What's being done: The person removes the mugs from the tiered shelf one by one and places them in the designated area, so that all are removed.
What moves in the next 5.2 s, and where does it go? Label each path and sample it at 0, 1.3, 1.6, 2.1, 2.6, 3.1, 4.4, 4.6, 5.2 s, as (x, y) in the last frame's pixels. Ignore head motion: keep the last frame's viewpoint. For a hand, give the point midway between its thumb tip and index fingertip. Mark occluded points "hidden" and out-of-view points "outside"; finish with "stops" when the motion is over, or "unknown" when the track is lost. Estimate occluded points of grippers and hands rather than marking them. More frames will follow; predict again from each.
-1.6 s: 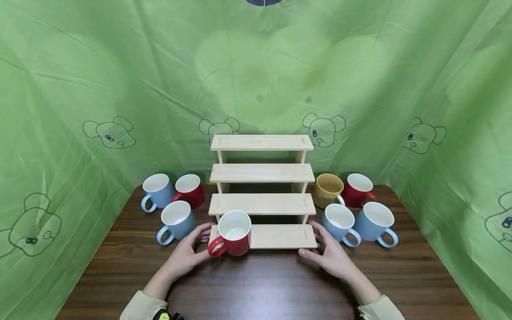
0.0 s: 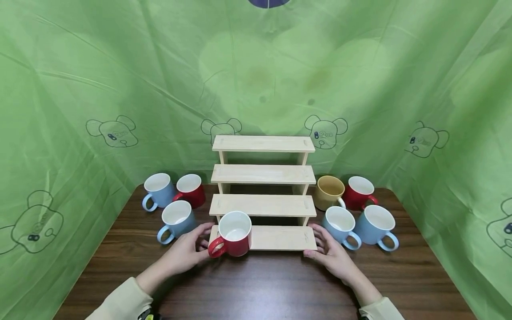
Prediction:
red mug with white interior: (235, 234) (235, 234) (235, 234) (235, 234) (235, 234) (235, 233) (222, 223) (213, 218) (181, 201)
left hand: (213, 240) (196, 208) (204, 209) (224, 221) (232, 227) (236, 229) (222, 221) (212, 214) (179, 197)

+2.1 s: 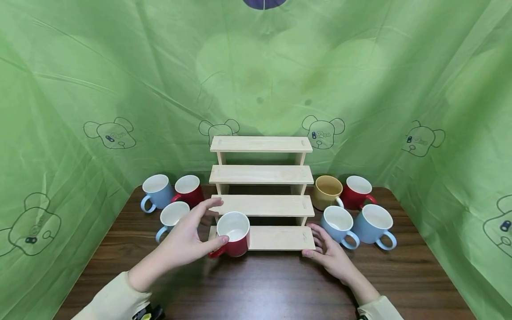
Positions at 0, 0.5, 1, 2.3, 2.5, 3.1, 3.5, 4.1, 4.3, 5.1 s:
red mug with white interior: (233, 234) (233, 234) (233, 234) (221, 224) (211, 218) (178, 202) (159, 194) (128, 193) (125, 197) (133, 212)
left hand: (222, 221) (231, 227) (235, 230) (220, 221) (210, 215) (177, 198) (155, 190) (120, 188) (117, 192) (127, 207)

